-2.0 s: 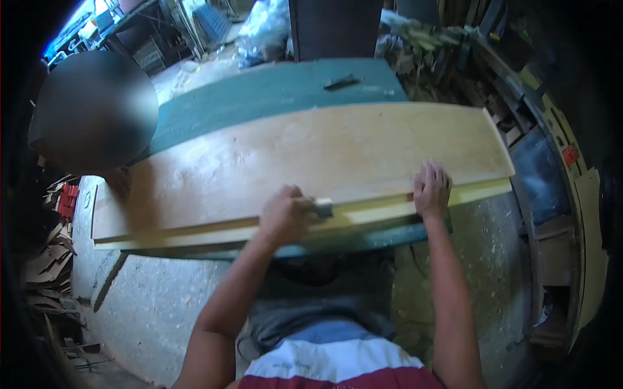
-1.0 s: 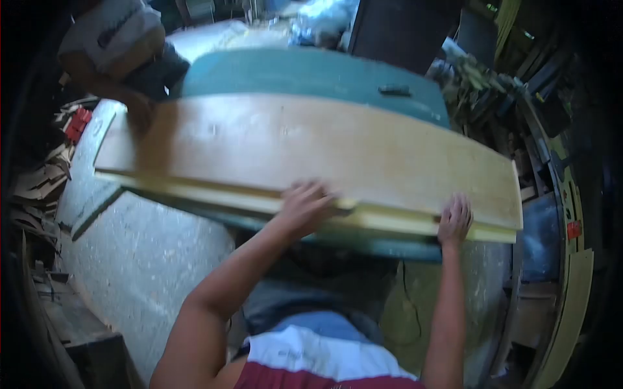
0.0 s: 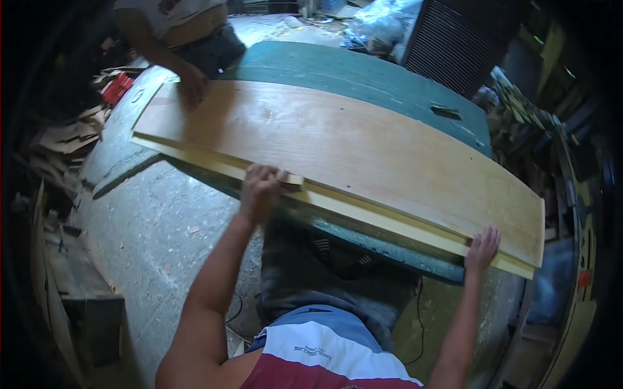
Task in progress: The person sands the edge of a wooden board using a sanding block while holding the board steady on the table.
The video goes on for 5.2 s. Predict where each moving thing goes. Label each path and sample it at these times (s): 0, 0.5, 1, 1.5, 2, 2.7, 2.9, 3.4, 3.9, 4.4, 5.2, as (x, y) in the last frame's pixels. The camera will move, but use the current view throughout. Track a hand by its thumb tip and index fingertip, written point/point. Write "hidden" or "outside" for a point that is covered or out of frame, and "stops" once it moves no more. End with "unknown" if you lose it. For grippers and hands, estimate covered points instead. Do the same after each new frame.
wooden sanding block: (286, 181) (316, 190) (317, 190) (353, 202) (379, 210) (531, 268) (536, 266) (463, 241) (398, 217) (297, 183) (233, 165)
left hand: (280, 185)/(284, 173) (311, 198)/(318, 182) (312, 199)/(318, 181) (346, 211)/(355, 192) (374, 218)/(386, 202) (529, 271)/(532, 265) (532, 273)/(534, 268) (451, 247)/(468, 238) (387, 222)/(401, 207) (288, 184)/(302, 169) (229, 167)/(236, 157)
right hand: (476, 234)/(490, 225) (381, 245)/(392, 220) (482, 266)/(495, 264) (419, 246)/(427, 232) (464, 253)/(487, 266) (469, 259)/(484, 257) (463, 264)/(478, 261) (472, 269)/(488, 267) (553, 295)/(548, 288) (473, 221)/(483, 218) (473, 222)/(483, 219)

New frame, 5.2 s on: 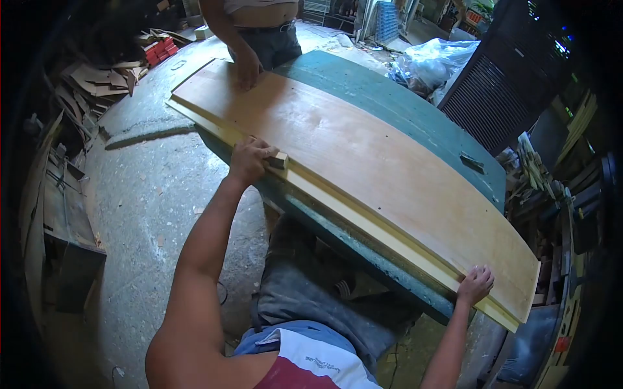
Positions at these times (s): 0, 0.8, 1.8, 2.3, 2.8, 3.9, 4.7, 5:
wooden sanding block: (274, 158) (319, 197) (367, 233) (335, 196) (284, 162) (392, 230) (362, 211) (330, 193)
left hand: (269, 158)/(278, 151) (307, 188)/(319, 184) (355, 234)/(374, 232) (329, 203)/(343, 190) (279, 162)/(288, 152) (381, 231)/(398, 221) (351, 212)/(366, 203) (319, 198)/(337, 183)

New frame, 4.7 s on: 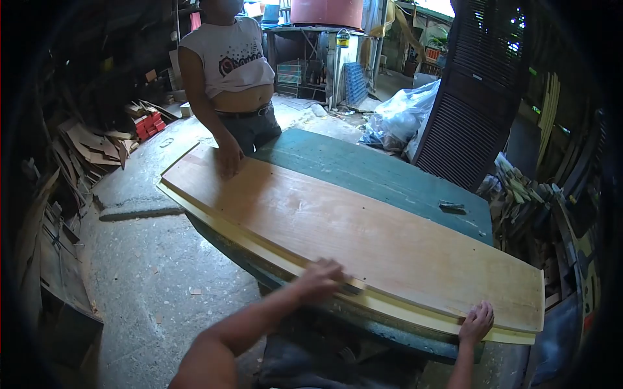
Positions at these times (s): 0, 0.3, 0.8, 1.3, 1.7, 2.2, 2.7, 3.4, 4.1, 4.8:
wooden sanding block: (349, 284) (316, 272) (292, 259) (381, 296) (375, 293) (307, 267) (362, 289) (372, 293) (327, 275) (344, 276)
left hand: (338, 286)/(351, 276) (307, 278)/(321, 262) (289, 265)/(302, 251) (369, 300)/(385, 286) (363, 298)/(378, 284) (303, 275)/(315, 262) (351, 293)/(361, 283) (361, 292)/(375, 281) (320, 274)/(329, 267) (329, 271)/(339, 264)

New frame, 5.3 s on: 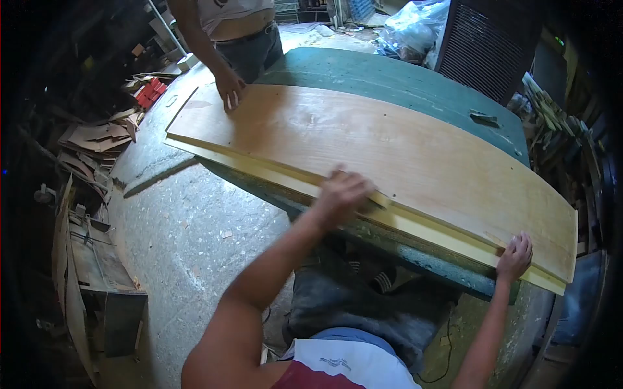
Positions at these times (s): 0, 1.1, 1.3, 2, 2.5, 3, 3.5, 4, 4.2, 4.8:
wooden sanding block: (374, 199) (347, 196) (282, 174) (354, 203) (392, 218) (418, 227) (360, 200) (331, 188) (359, 202) (286, 172)
left hand: (362, 194)/(373, 186) (336, 195)/(349, 185) (276, 173)/(280, 164) (343, 202)/(356, 193) (379, 221)/(393, 211) (411, 234)/(424, 218) (350, 207)/(361, 194) (324, 191)/(331, 178) (350, 203)/(358, 197) (282, 175)/(286, 164)

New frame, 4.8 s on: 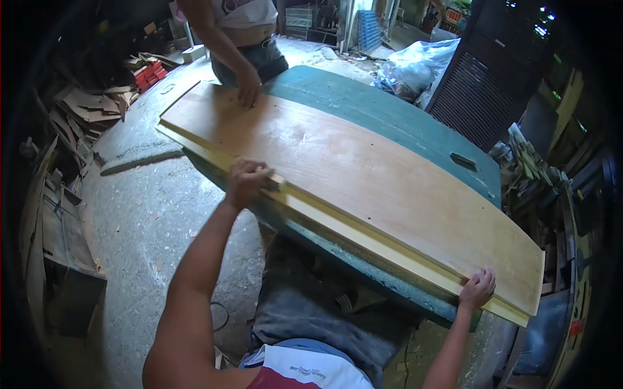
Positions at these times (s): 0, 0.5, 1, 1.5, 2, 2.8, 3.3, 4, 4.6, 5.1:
wooden sanding block: (271, 181) (266, 178) (265, 178) (374, 241) (351, 224) (375, 236) (399, 248) (409, 252) (448, 274) (354, 226)
left hand: (266, 183)/(272, 173) (258, 179)/(269, 169) (261, 180)/(268, 169) (367, 244)/(377, 236) (343, 231)/(357, 218) (365, 240)/(379, 231) (388, 255)/(403, 241) (397, 254)/(412, 247) (438, 277)/(446, 271) (344, 228)/(354, 219)
right hand: (478, 273)/(486, 268) (420, 278)/(444, 277) (476, 253)/(484, 253) (484, 266)/(490, 264) (483, 266)/(490, 265) (487, 264)/(491, 265) (490, 268)/(493, 270) (495, 272)/(499, 270) stops

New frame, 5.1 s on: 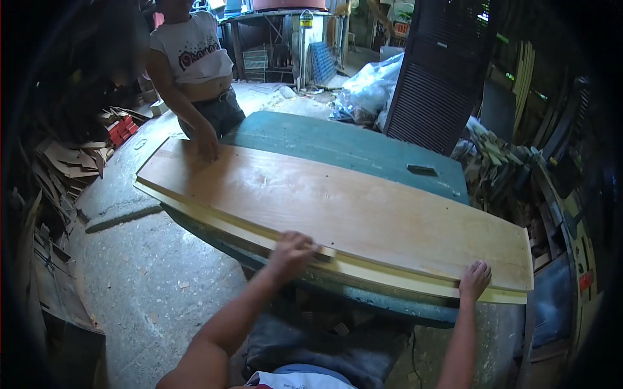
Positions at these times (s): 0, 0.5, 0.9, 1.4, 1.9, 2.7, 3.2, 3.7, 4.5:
wooden sanding block: (319, 253) (320, 251) (336, 253) (480, 287) (371, 265) (365, 263) (367, 264) (380, 276) (264, 246)
left hand: (310, 257)/(318, 246) (312, 255)/(322, 243) (326, 263)/(342, 248) (474, 293)/(480, 283) (362, 272)/(374, 259) (355, 270)/(367, 254) (358, 266)/(367, 258) (367, 273)/(378, 266) (255, 250)/(258, 243)
right hand: (474, 263)/(479, 263) (459, 280)/(475, 266) (478, 273)/(480, 271) (507, 277)/(501, 268) (504, 274)/(501, 268) (504, 314)/(511, 319) (461, 261)/(469, 254) stops

